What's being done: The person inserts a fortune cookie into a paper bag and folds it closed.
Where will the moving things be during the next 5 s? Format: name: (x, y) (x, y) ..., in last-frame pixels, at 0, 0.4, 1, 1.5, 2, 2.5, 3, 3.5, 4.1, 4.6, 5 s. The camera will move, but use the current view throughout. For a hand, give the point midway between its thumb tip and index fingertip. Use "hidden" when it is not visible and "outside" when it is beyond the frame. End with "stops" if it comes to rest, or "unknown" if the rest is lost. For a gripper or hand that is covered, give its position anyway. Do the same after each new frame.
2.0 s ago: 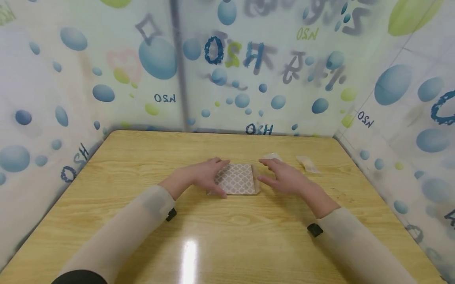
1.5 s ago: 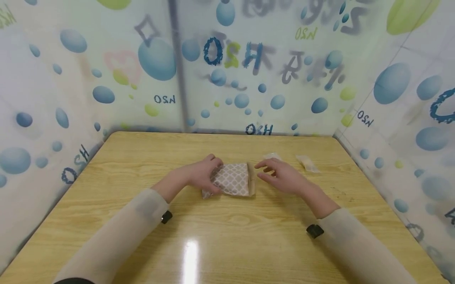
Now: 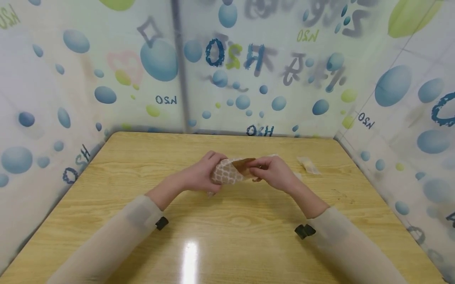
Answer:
fortune cookie in clear wrapper: hidden hidden hidden (294, 187) (294, 187) (294, 185) (292, 185) (284, 173) (262, 168) (256, 164) (251, 165)
right hand: (245, 168) (246, 167) (243, 165) (251, 165) (287, 170) (289, 179) (284, 183) (279, 168) (260, 162) (254, 156) (249, 160)

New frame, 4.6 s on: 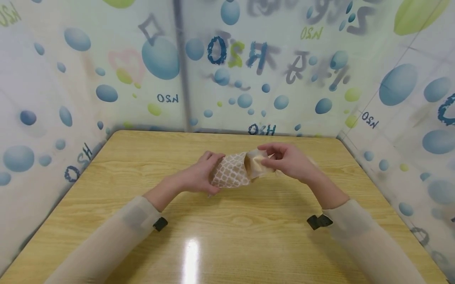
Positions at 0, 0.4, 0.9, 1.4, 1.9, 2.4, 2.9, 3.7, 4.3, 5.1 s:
right hand: (256, 155) (251, 159) (257, 157) (250, 164) (246, 166) (247, 166) (287, 156) (308, 157) (303, 164) (295, 163)

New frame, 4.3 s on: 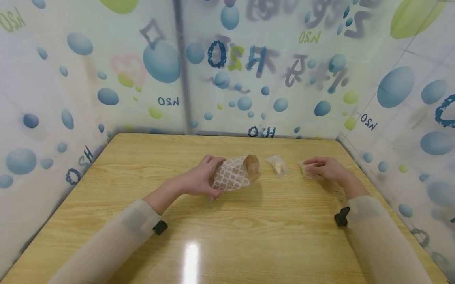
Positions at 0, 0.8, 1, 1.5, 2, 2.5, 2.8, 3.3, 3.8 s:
fortune cookie in clear wrapper: (311, 169) (303, 169) (301, 167) (287, 167) (274, 164) (263, 167) (259, 167) (253, 168) (249, 165)
right hand: (302, 166) (295, 165) (292, 161) (280, 163) (270, 159) (259, 161) (257, 160) (248, 166) (257, 163)

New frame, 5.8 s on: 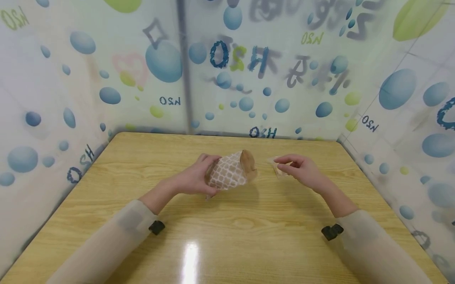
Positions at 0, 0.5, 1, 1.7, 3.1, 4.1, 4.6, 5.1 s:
fortune cookie in clear wrapper: (277, 166) (279, 165) (277, 167) (281, 170) (257, 168) (253, 166) (253, 167) hidden
right hand: (273, 164) (280, 162) (274, 166) (273, 166) (256, 163) (257, 162) (253, 164) (248, 167)

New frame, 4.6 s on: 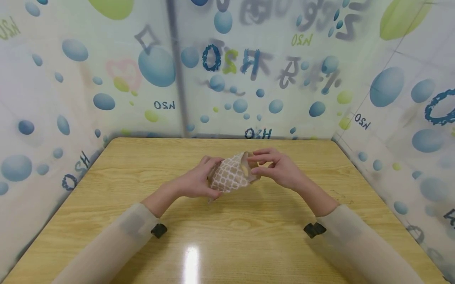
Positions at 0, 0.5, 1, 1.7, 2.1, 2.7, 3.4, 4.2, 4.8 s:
patterned brown paper bag: (232, 174) (231, 175) (231, 176) (231, 175) (227, 164) (238, 172) stops
left hand: (219, 177) (219, 178) (221, 179) (220, 179) (216, 171) (222, 166) (224, 166) (225, 172) (224, 161)
right hand: (247, 165) (242, 168) (240, 170) (240, 169) (247, 158) (245, 167) (244, 162) (243, 173) (246, 161)

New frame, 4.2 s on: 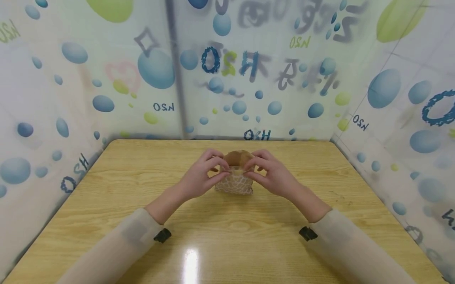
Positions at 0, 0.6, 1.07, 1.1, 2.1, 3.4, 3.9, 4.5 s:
patterned brown paper bag: (235, 176) (236, 176) (236, 178) (236, 178) (237, 185) (239, 190) (239, 194) (239, 199)
left hand: (225, 173) (223, 163) (224, 168) (223, 168) (227, 171) (223, 174) stops
right hand: (242, 174) (245, 163) (244, 170) (244, 170) (245, 174) (247, 176) (248, 175) (244, 178)

